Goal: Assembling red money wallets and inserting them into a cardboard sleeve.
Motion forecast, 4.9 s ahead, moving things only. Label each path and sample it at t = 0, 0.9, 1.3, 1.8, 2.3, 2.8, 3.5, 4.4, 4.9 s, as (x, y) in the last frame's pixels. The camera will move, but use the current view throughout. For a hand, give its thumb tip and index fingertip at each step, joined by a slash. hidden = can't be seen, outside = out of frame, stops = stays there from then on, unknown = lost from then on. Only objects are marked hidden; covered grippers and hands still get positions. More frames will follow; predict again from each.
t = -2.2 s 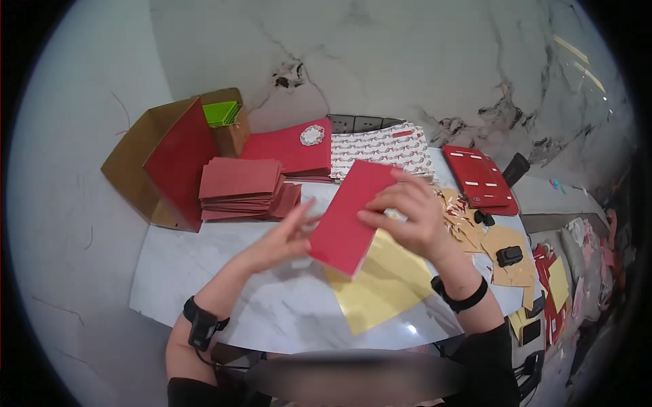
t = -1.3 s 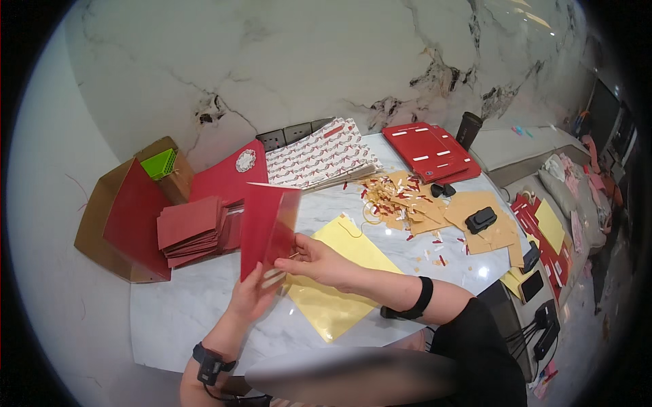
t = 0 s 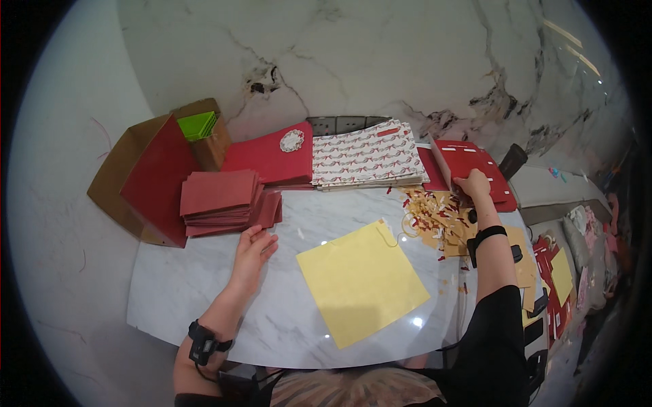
red slotted cardboard sleeve: (472, 166) (478, 171) (483, 125) (269, 235) (250, 198) (268, 186) (337, 206) (289, 122) (279, 114)
left hand: (265, 234)/(261, 227) (263, 231)/(262, 225) (273, 230)/(277, 227) (234, 242)/(264, 215) (238, 227)/(248, 207) (278, 212)/(285, 200) (342, 224)/(333, 178) (229, 135)/(244, 114) (219, 133)/(231, 111)
right hand: (457, 179)/(469, 179) (460, 180)/(465, 178) (505, 135)/(508, 133) (337, 270)/(328, 262) (336, 220)/(332, 198) (280, 332)/(241, 310) (268, 334)/(246, 326) (241, 312)/(229, 303) (244, 304)/(248, 301)

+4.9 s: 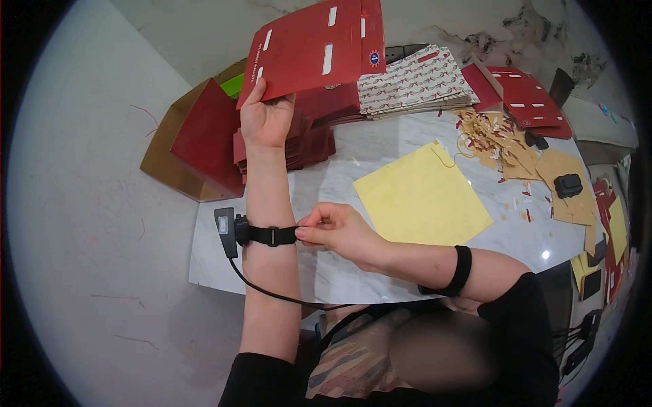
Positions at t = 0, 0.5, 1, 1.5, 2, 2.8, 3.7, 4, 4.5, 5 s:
red slotted cardboard sleeve: (311, 49) (307, 52) (320, 44) (320, 50) (318, 63) (318, 62) (302, 53) (312, 65) (336, 81) (376, 76)
left hand: (258, 79)/(265, 58) (255, 79)/(262, 62) (267, 69)/(274, 51) (270, 73)/(279, 56) (273, 82)/(281, 66) (272, 82)/(283, 65) (253, 84)/(263, 65) (280, 76)/(284, 62) (313, 82)/(325, 78) (359, 111)/(352, 71)
right hand: (299, 234)/(304, 232) (297, 274)/(308, 272) (309, 234)/(314, 238) (298, 251)/(304, 244) (303, 249)/(303, 236) (301, 233)/(303, 231) (304, 203)/(301, 199) (249, 208)/(240, 181) (283, 252)/(272, 216) (287, 259)/(284, 218)

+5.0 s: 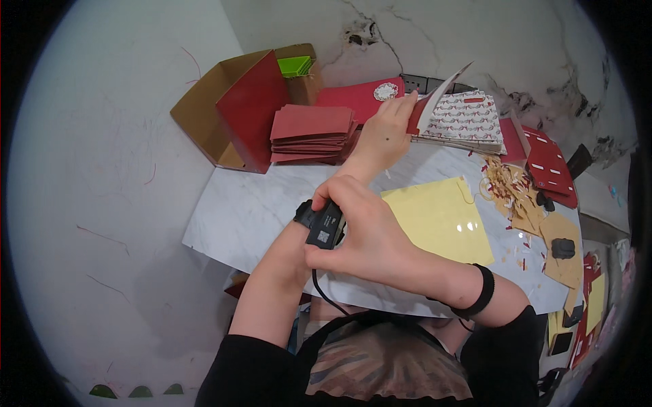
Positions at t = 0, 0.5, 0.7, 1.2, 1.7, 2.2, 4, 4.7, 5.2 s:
red slotted cardboard sleeve: (432, 103) (394, 93) (390, 93) (389, 97) (422, 86) (441, 156) (439, 180) stops
left hand: (407, 129)/(413, 91) (381, 96)/(384, 99) (375, 93)/(382, 97) (372, 102)/(374, 99) (412, 114)/(414, 92) (421, 148)/(440, 135) (462, 250)/(474, 221) (457, 275)/(470, 237) (460, 270)/(472, 228)
right hand: (317, 245)/(327, 205) (322, 262)/(317, 213) (337, 242)/(290, 205) (331, 247)/(325, 242) (330, 241)/(328, 232) (446, 153)/(423, 119) (456, 43)/(441, 38) (430, 68)/(411, 85) (384, 115)/(380, 119)

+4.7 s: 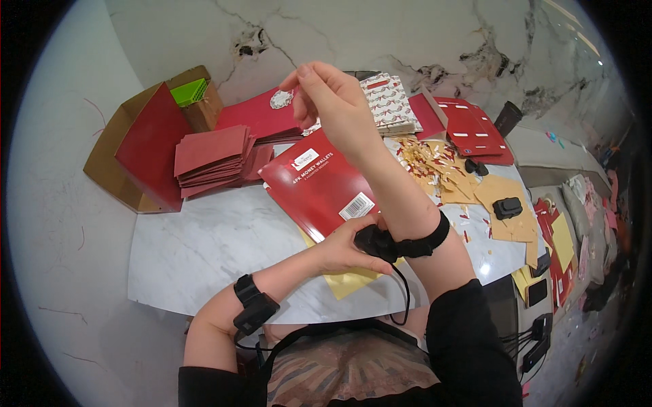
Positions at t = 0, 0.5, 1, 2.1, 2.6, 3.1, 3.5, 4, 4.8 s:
red slotted cardboard sleeve: (324, 187) (324, 187) (324, 187) (324, 187) (336, 192) (309, 163) (315, 221) (320, 232) (315, 216)
left hand: (388, 272)/(395, 228) (390, 266)/(396, 219) (333, 175)/(335, 168) (342, 138)/(340, 134) (269, 175)/(267, 182) (256, 176)/(250, 153) (263, 201)/(260, 163) (287, 215)/(287, 180) (272, 204)/(275, 169)
right hand: (302, 66)/(286, 90) (258, 132)/(260, 136) (313, 189)/(304, 178) (282, 270)/(259, 262) (374, 169)/(379, 157) (363, 175)/(366, 157) (349, 153)/(353, 121) (352, 191)/(346, 181) (353, 164)/(349, 169)

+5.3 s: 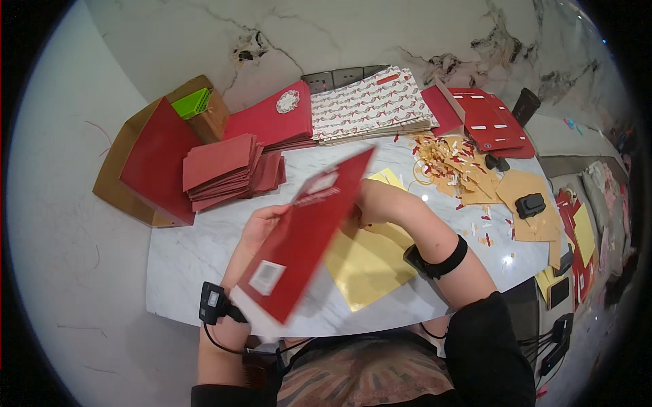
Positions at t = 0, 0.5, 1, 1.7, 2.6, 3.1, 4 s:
red slotted cardboard sleeve: (304, 238) (304, 219) (309, 221) (334, 217) (331, 220) (333, 219) (338, 254)
left hand: (283, 203)/(301, 205) (282, 202)/(301, 203) (276, 199)/(296, 198) (260, 206)/(295, 190) (257, 180)/(301, 173) (255, 182)/(303, 173) (247, 190)/(296, 175)
right hand: (363, 224)/(353, 209) (343, 240)/(326, 206) (372, 227)/(372, 205) (381, 196)/(378, 154) (378, 181)/(380, 146) (383, 186)/(384, 171) (339, 208)/(339, 185)

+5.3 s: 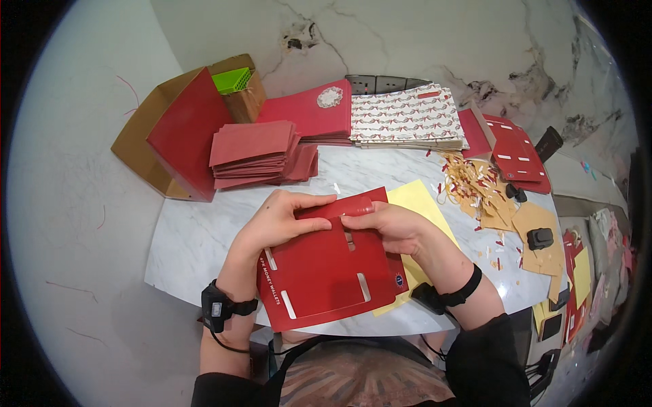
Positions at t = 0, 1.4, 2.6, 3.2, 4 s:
red slotted cardboard sleeve: (331, 260) (372, 244) (367, 225) (356, 175) (377, 158)
left hand: (327, 227)/(334, 201) (348, 217)/(357, 188) (312, 163)/(321, 164) (275, 134)/(288, 139) (256, 117)/(272, 115)
right hand: (344, 218)/(337, 219) (412, 188)/(411, 181) (424, 153)/(416, 153) (441, 160)/(432, 145) (456, 128)/(444, 123)

